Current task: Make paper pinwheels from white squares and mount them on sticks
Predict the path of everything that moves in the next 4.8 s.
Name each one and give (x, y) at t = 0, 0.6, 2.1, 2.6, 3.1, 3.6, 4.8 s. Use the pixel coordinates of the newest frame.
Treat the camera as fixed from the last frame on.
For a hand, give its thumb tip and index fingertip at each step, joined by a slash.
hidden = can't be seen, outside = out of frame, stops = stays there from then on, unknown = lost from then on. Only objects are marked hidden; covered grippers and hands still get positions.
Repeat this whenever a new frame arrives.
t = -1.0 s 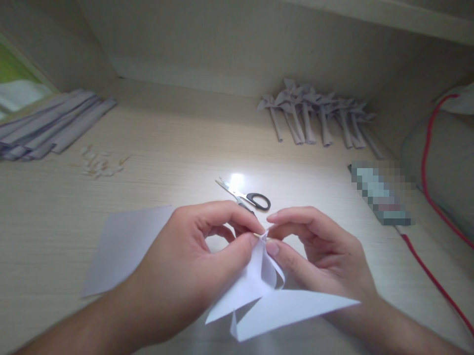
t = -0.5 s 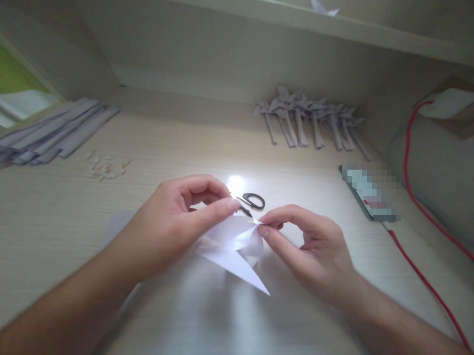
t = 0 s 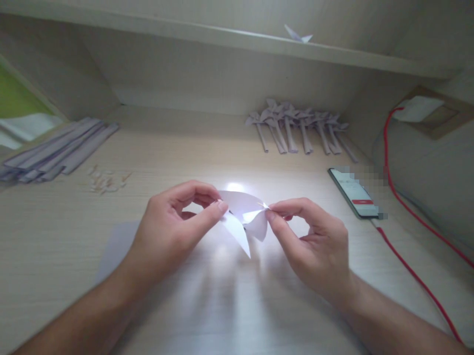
left hand: (230, 203)/(221, 202) (222, 213)/(233, 212) (232, 224)/(240, 225) (232, 226)/(244, 224) (230, 222)/(232, 221) (233, 221)/(224, 237) (233, 226)/(241, 227)
right hand: (274, 216)/(270, 214) (264, 225)/(259, 222) (262, 232)/(252, 231) stops

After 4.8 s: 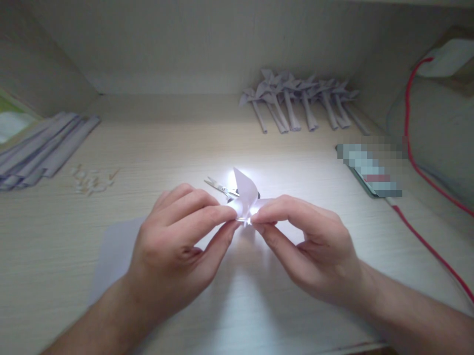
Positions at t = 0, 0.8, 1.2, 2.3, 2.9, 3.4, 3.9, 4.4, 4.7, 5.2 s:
white paper pinwheel head: (246, 202) (245, 202) (246, 203) (244, 218) (244, 166) hidden hidden hidden hidden hidden
left hand: (231, 221)/(241, 223) (228, 221)/(239, 218) (227, 222)/(239, 222) (232, 228)/(243, 227) (226, 181)/(238, 182) unknown
right hand: (266, 228)/(253, 225) (265, 228)/(255, 226) (266, 227)/(257, 219) (258, 225)/(249, 218) (257, 190)/(261, 208) unknown

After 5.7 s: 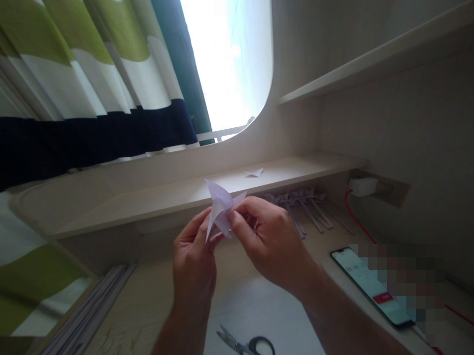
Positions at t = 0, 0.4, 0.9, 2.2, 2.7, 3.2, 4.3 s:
white paper pinwheel head: (221, 208) (222, 209) (221, 211) (224, 212) (223, 214) (221, 218) (226, 218)
left hand: (215, 215)/(215, 208) (216, 217)/(214, 210) (217, 218)/(217, 212) (217, 218)/(213, 211) (219, 221)/(215, 215) (219, 223)/(214, 217) (224, 224)/(221, 218)
right hand: (231, 215)/(232, 227) (232, 214)/(233, 227) (233, 216)/(232, 226) (235, 217)/(235, 227) (232, 219)/(234, 232) (230, 221)/(231, 232) (231, 214)/(245, 237)

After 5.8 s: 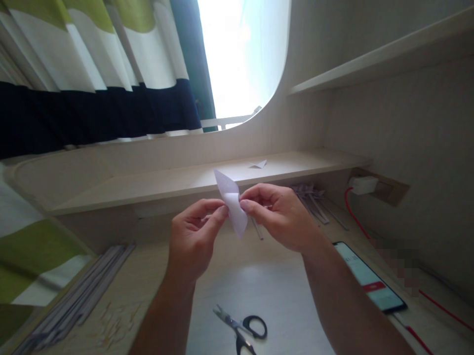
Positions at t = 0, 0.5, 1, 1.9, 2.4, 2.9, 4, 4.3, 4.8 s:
white paper pinwheel head: (233, 202) (235, 206) (234, 209) (234, 215) (245, 350) outside (253, 354) outside outside
left hand: (232, 207)/(232, 204) (232, 210)/(234, 206) (235, 216)/(235, 218) (237, 226)/(241, 227) outside outside outside outside outside
right hand: (240, 203)/(237, 207) (242, 201)/(241, 209) (242, 206)/(241, 212) (240, 219)/(241, 227) (250, 350)/(248, 354) outside outside outside outside

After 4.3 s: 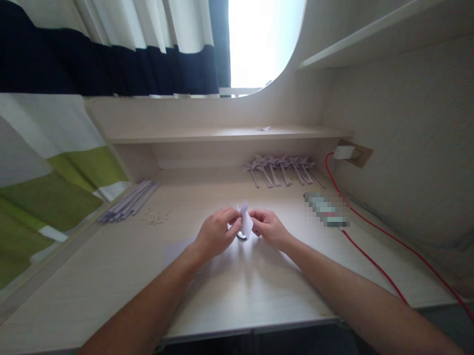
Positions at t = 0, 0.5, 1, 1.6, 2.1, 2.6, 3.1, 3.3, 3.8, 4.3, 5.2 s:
white paper pinwheel head: (245, 220) (243, 219) (241, 224) (242, 223) (245, 214) stops
rolled white paper stick: hidden hidden hidden hidden (195, 185) (214, 209) (220, 219) (222, 220) (223, 222) stops
left hand: (240, 221)/(238, 228) (223, 217)/(226, 219) (151, 197)/(146, 198) (152, 193)/(142, 189) (193, 194)/(193, 196) (214, 212)/(217, 223) (221, 219)/(227, 220) (223, 221)/(228, 216) (224, 223)/(227, 212) (223, 224)/(227, 212) (224, 229)/(229, 216)
right hand: (244, 219)/(244, 225) (244, 220)/(246, 226) (242, 223)/(243, 228) (243, 221)/(245, 227) (245, 215)/(247, 221) (246, 208)/(245, 217) (250, 207)/(249, 216) (250, 209)/(248, 218) (250, 209)/(249, 219) (250, 209)/(251, 219) (249, 211)/(251, 223)

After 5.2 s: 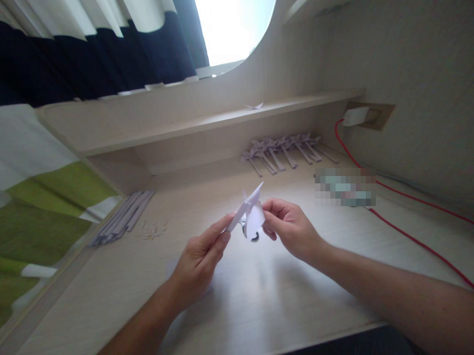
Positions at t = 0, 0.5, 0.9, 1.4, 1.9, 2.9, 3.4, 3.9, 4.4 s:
white paper pinwheel head: (252, 210) (252, 213) (242, 211) (220, 176) (224, 174) (219, 158) (297, 123) (292, 135) hidden
rolled white paper stick: (230, 228) (230, 226) (225, 221) (239, 241) (244, 225) (248, 199) (302, 151) (301, 152) hidden
left hand: (227, 236)/(232, 216) (229, 236)/(234, 215) (227, 228)/(232, 216) (226, 189)/(232, 197) (243, 209)/(243, 209) (233, 204)/(233, 201) (242, 212)/(244, 211) stops
right hand: (255, 209)/(260, 222) (256, 212)/(259, 221) (251, 221)/(253, 226) (236, 255)/(242, 261) (241, 235)/(248, 242) (254, 218)/(260, 228) (294, 162)/(299, 162) (294, 156)/(300, 153) unknown

